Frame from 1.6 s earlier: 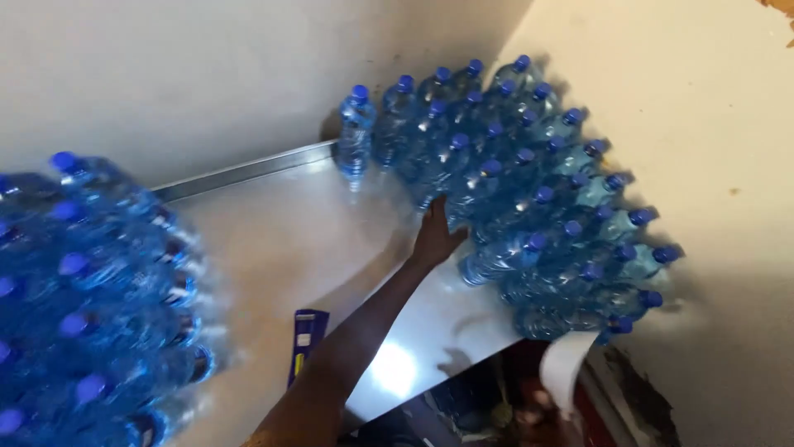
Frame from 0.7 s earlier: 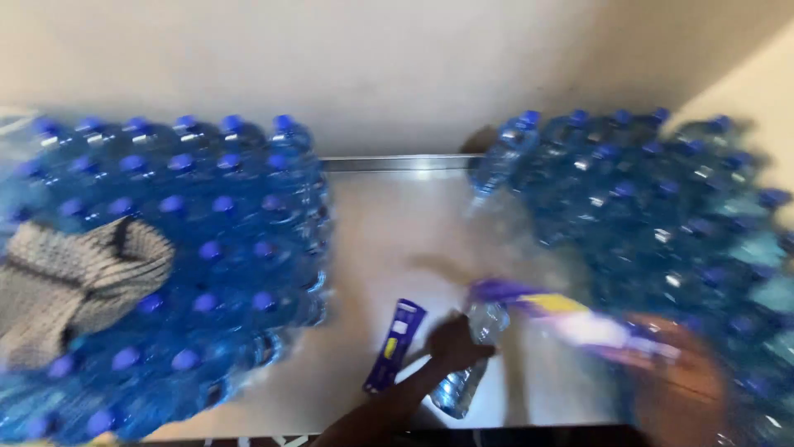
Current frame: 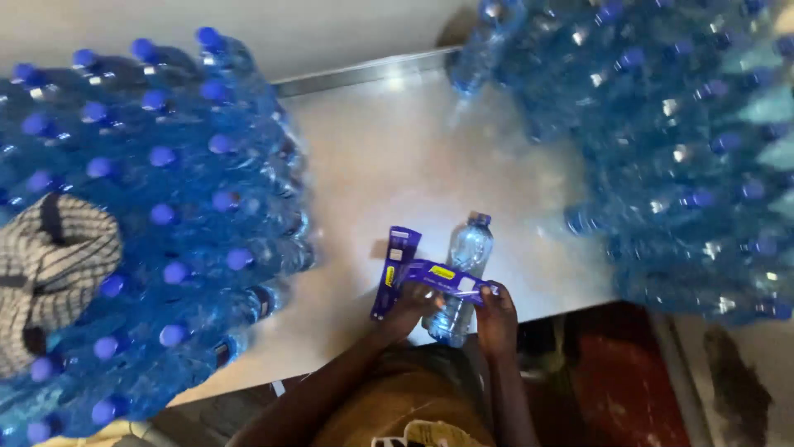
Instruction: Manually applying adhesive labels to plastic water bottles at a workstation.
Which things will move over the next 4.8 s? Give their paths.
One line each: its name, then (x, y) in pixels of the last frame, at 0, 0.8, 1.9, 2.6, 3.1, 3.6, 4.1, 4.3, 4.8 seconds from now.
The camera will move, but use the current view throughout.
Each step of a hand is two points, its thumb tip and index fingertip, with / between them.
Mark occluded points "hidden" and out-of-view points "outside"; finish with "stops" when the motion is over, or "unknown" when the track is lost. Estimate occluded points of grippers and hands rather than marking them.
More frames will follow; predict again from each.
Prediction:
clear blue water bottle: (460, 276) (460, 276) (460, 270) (441, 279) (393, 270) (299, 309) (281, 297) stops
purple adhesive label: (449, 281) (457, 314) (452, 309) (431, 307) (380, 317) (304, 357) hidden hidden hidden
left hand: (454, 318)/(448, 283) (448, 290)/(440, 301) (439, 288)/(439, 302) (420, 286)/(412, 291) (356, 327)/(345, 308) (319, 373)/(304, 317) (310, 309)/(276, 307) (310, 309)/(282, 312) (365, 298)/(358, 287)
right hand: (494, 295)/(495, 292) (490, 318)/(487, 327) (477, 302)/(474, 303) (459, 240)/(433, 245) (428, 235)/(371, 234) (302, 318)/(302, 278) (308, 311)/(313, 262) (395, 240)/(402, 215) (419, 230)/(416, 228)

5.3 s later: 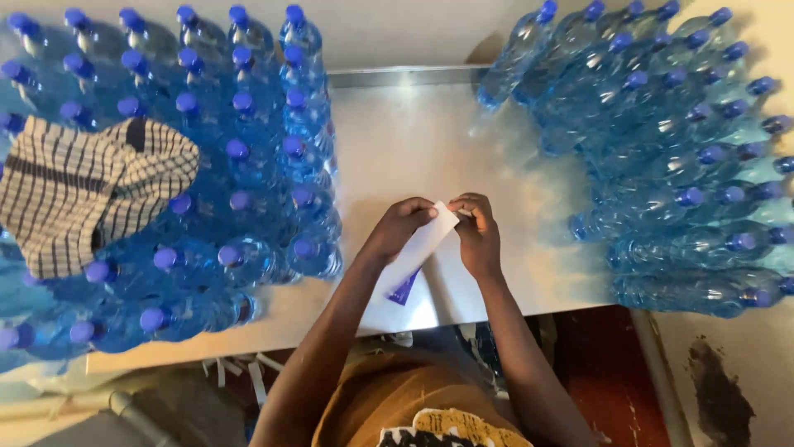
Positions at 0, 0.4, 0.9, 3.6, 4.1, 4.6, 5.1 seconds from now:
purple adhesive label: (418, 248) (417, 240) (431, 228) hidden hidden hidden (658, 340)
left hand: (436, 215)/(446, 217) (432, 214)/(435, 214) (357, 181)/(363, 178) (283, 327)/(289, 327) (315, 332)/(314, 334) (478, 299)/(470, 293) (629, 239)/(624, 192)
right hand: (452, 212)/(449, 209) (439, 209)/(435, 212) (446, 240)/(457, 226) unknown

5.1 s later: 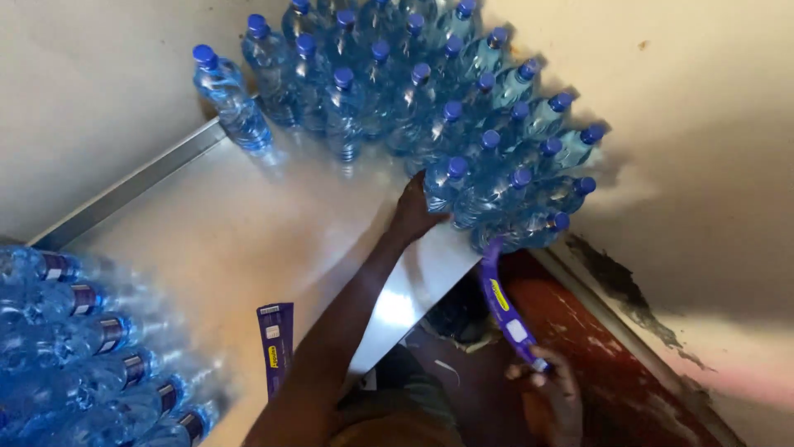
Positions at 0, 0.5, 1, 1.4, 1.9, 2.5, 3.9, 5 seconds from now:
clear blue water bottle: (444, 186) (354, 292) (352, 296) (352, 296) (352, 297) (332, 310) outside outside
purple adhesive label: (506, 310) (342, 296) (348, 338) (354, 345) (357, 340) (333, 349) hidden hidden
left hand: (446, 213)/(419, 168) (364, 308)/(355, 301) (339, 333)/(332, 336) (344, 333)/(338, 343) (341, 331)/(339, 340) (345, 356)/(336, 353) outside outside
right hand: (542, 372)/(539, 348) (371, 317)/(380, 291) (377, 330)/(385, 309) (384, 334)/(393, 317) (377, 330)/(386, 315) (345, 355)/(351, 309) outside/(194, 421) (270, 318)/(277, 304)

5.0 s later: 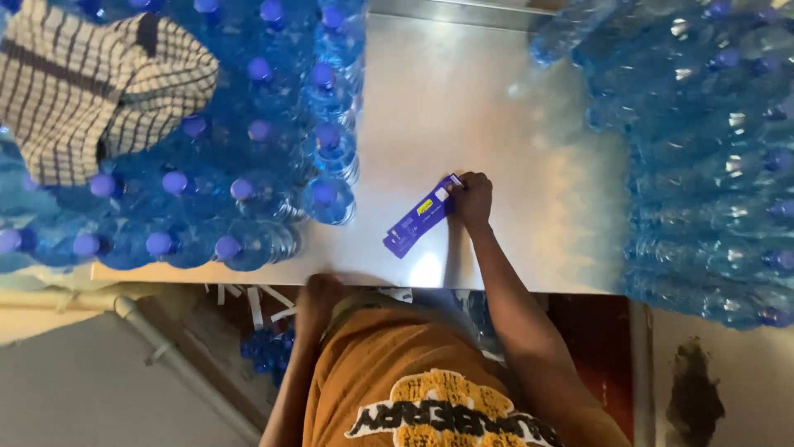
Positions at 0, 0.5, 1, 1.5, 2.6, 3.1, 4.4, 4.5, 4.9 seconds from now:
clear blue water bottle: hidden hidden hidden hidden hidden (732, 264) (545, 243) stops
purple adhesive label: (424, 211) (487, 194) (482, 213) (487, 213) (721, 374) outside (512, 258) stops
left hand: (342, 284)/(327, 266) (480, 182)/(485, 175) (496, 193)/(497, 195) (444, 151)/(451, 155) (526, 242)/(521, 245) (697, 273)/(713, 236) (517, 248)/(501, 244) (518, 246)/(502, 238) (518, 246)/(500, 232)
right hand: (447, 185)/(459, 181) (490, 207)/(483, 201) (511, 199)/(506, 197) (497, 222)/(509, 214) (757, 428)/(753, 426) outside (531, 285)/(538, 286) (536, 283)/(540, 285) (541, 280)/(547, 282)

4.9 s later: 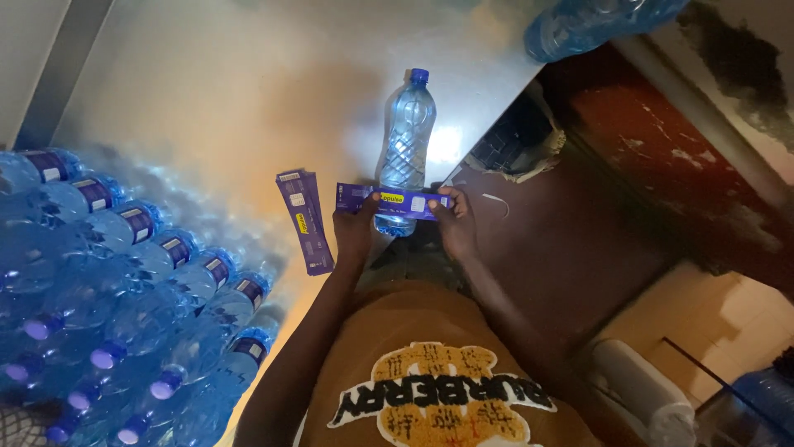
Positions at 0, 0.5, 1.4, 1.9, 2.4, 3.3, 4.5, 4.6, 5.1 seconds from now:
clear blue water bottle: (404, 151) (386, 153) (369, 175) (291, 221) (242, 357) (244, 348) stops
purple adhesive label: (395, 202) (378, 201) (371, 233) (310, 277) hidden hidden hidden hidden hidden
purple adhesive label: hidden hidden hidden hidden hidden (276, 216) (275, 202) (218, 220) (352, 214)
left hand: (381, 192)/(365, 185) (367, 189)/(368, 189) (333, 217)/(346, 217) (330, 289)/(295, 264) (277, 336)/(260, 347) (274, 253)/(268, 236) (250, 202)/(255, 201) (188, 218)/(188, 214) (338, 201)/(333, 193)
right hand: (428, 200)/(440, 187) (401, 181)/(398, 171) (406, 123)/(334, 145) (298, 234)/(277, 212) (258, 367)/(210, 361) (282, 172)/(277, 170) (343, 203)/(352, 178) (378, 211)/(385, 193) (365, 206)/(363, 171)

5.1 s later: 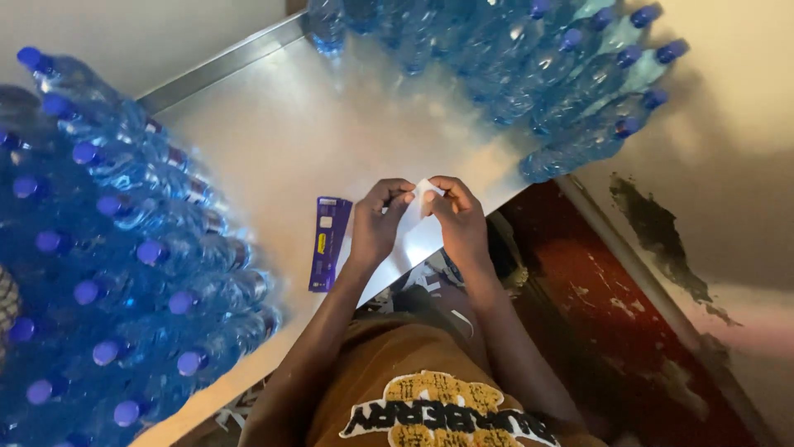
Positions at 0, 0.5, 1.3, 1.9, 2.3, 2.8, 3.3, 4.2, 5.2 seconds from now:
clear blue water bottle: (576, 150) (576, 150) (576, 150) (586, 151) (438, 199) (428, 208) (428, 208) (420, 206) (420, 197)
purple adhesive label: (416, 206) (441, 187) (577, 227) (770, 241) (463, 212) (419, 226) (413, 245) (404, 240) (409, 227)
left hand: (411, 191)/(407, 188) (468, 201)/(470, 194) (462, 188)/(465, 202) (578, 171)/(564, 134) (441, 208)/(428, 198) (424, 220)/(415, 223) (406, 236)/(387, 231) (402, 227)/(393, 234) (404, 209)/(397, 210)
right hand: (432, 196)/(431, 182) (482, 200)/(482, 197) (630, 241)/(625, 240) (710, 313)/(740, 306) (496, 227)/(503, 215) (441, 232)/(448, 228) (438, 251)/(445, 247) (424, 239)/(419, 240) (443, 176)/(408, 181)

